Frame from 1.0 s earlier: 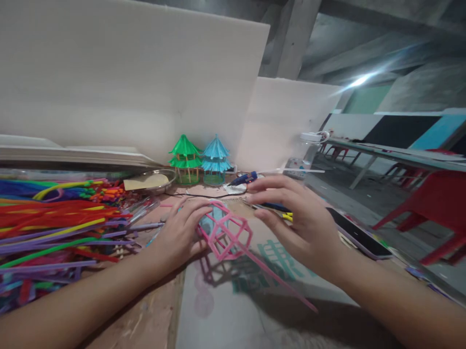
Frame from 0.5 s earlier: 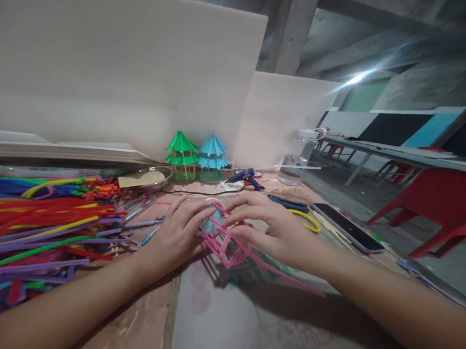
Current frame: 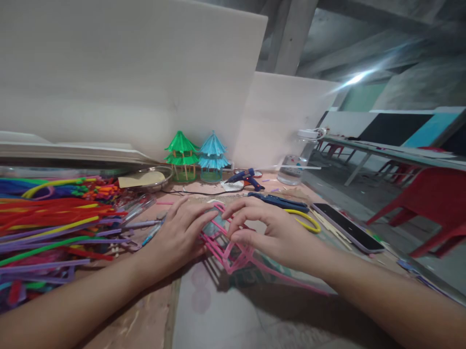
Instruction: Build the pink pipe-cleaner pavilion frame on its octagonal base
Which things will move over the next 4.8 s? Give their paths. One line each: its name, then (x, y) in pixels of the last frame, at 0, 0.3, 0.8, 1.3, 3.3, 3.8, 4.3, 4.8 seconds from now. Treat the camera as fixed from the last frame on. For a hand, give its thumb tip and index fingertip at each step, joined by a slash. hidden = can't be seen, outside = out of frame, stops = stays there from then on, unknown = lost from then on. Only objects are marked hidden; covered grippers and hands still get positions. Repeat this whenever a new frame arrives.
pink pipe-cleaner pavilion frame on octagonal base: (224, 237) (221, 228) (207, 216) (208, 216) (210, 215) (213, 217) (208, 216) (206, 219)
left hand: (210, 240)/(219, 215) (208, 234)/(215, 209) (206, 229)/(205, 213) (208, 231)/(206, 208) (223, 191)/(215, 196) (224, 189)/(216, 195) (216, 186)/(215, 191) (211, 194)/(209, 207)
right hand: (228, 232)/(230, 241) (244, 203)/(245, 212) (247, 185)/(250, 201) (233, 207)/(237, 212) unknown

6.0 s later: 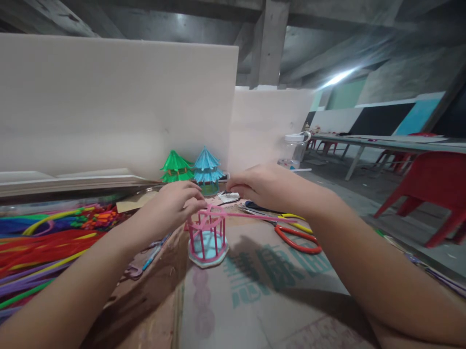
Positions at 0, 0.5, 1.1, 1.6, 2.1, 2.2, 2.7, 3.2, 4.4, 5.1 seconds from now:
dark blue hot glue gun: (238, 186) (238, 186) (238, 186) (238, 186) (238, 186) (238, 186) (238, 186) (238, 186) (243, 177) (251, 137)
left hand: (209, 201)/(205, 207) (205, 188)/(202, 198) (200, 199)/(197, 202) (201, 194)/(197, 205) (203, 200)/(197, 205) (204, 202)/(195, 207) (204, 192)/(194, 207) (212, 202)/(192, 215) (214, 218)/(218, 221) (208, 213)/(210, 218)
right hand: (236, 188)/(230, 196) (233, 188)/(228, 194) (233, 190)/(229, 195) (222, 222)/(236, 223) (234, 212)/(232, 221) (234, 214)/(232, 222) (231, 209)/(234, 214) (237, 196)/(239, 203) (249, 187)/(245, 183) (237, 144)/(243, 148)

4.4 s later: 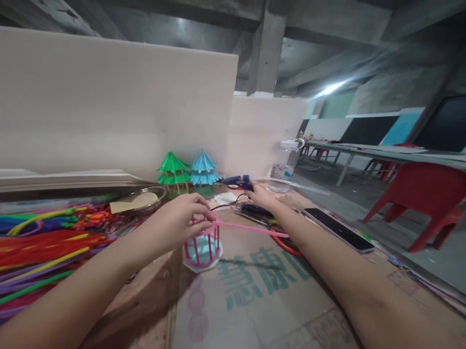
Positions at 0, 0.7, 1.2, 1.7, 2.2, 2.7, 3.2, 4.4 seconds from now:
pink pipe-cleaner pavilion frame on octagonal base: (202, 242) (198, 241) (194, 237) (196, 234) stops
dark blue hot glue gun: (240, 181) (249, 143) (260, 164) (259, 208) stops
left hand: (211, 221)/(214, 224) (204, 216)/(206, 221) (199, 210)/(201, 213) (204, 210)/(202, 214) (208, 214)/(208, 218) stops
right hand: (245, 191)/(241, 187) (235, 149)/(240, 153) (246, 176)/(248, 175) (247, 218)/(251, 235) (246, 221)/(258, 239) (246, 226)/(255, 237) (247, 228)/(247, 230) (246, 228)/(251, 234)

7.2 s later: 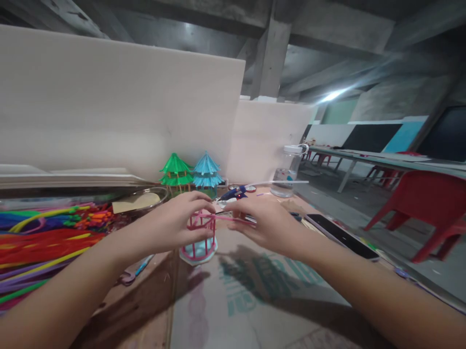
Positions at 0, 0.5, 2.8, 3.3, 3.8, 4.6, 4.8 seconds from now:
right hand: (230, 221)/(221, 213) (231, 216)/(216, 216) (230, 242)/(237, 247) (227, 232)/(226, 238) (240, 211)/(228, 211) (226, 233)/(216, 222) (227, 232)/(218, 222)

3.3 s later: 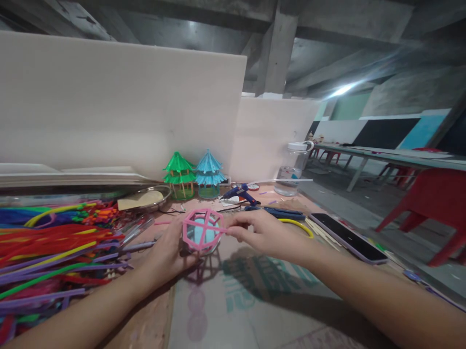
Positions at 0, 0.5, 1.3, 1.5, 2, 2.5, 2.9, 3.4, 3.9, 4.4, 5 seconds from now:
left hand: (199, 249)/(200, 224) (203, 250)/(206, 222) (202, 248)/(205, 226) (202, 248)/(205, 227) (201, 247)/(205, 224) (198, 247)/(198, 228) (198, 246)/(196, 236) (192, 225)/(192, 210) (204, 236)/(211, 244) (207, 235)/(205, 252) (216, 255)/(217, 271)
right hand: (226, 229)/(226, 236) (239, 209)/(228, 209) (226, 231)/(215, 220) (226, 229)/(217, 219) (233, 215)/(221, 208) (268, 171)/(279, 184) (264, 176)/(273, 179) (247, 202)/(212, 215) (225, 240)/(188, 239) (219, 255)/(192, 241) (208, 270)/(218, 235)

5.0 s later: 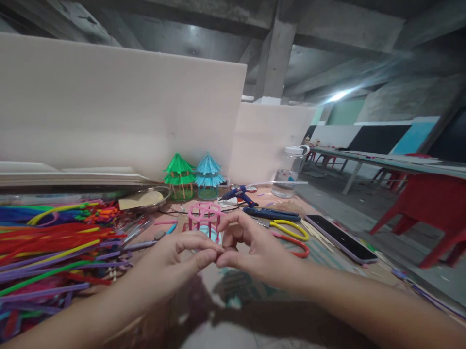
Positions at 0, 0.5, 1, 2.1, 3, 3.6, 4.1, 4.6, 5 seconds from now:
left hand: (217, 252)/(218, 267) (203, 226)/(193, 246) (175, 215)/(163, 224) (187, 232)/(192, 224) (201, 240)/(201, 232) (200, 241)/(203, 225) (200, 241)/(203, 228) (196, 236)/(199, 223) (199, 238)/(201, 227)
right hand: (210, 265)/(219, 233) (229, 224)/(234, 239) (241, 207)/(249, 210) (240, 208)/(232, 204) (232, 217)/(225, 219) (230, 221)/(224, 222) (230, 223)/(223, 224) (238, 203)/(250, 213) (227, 231)/(215, 224)

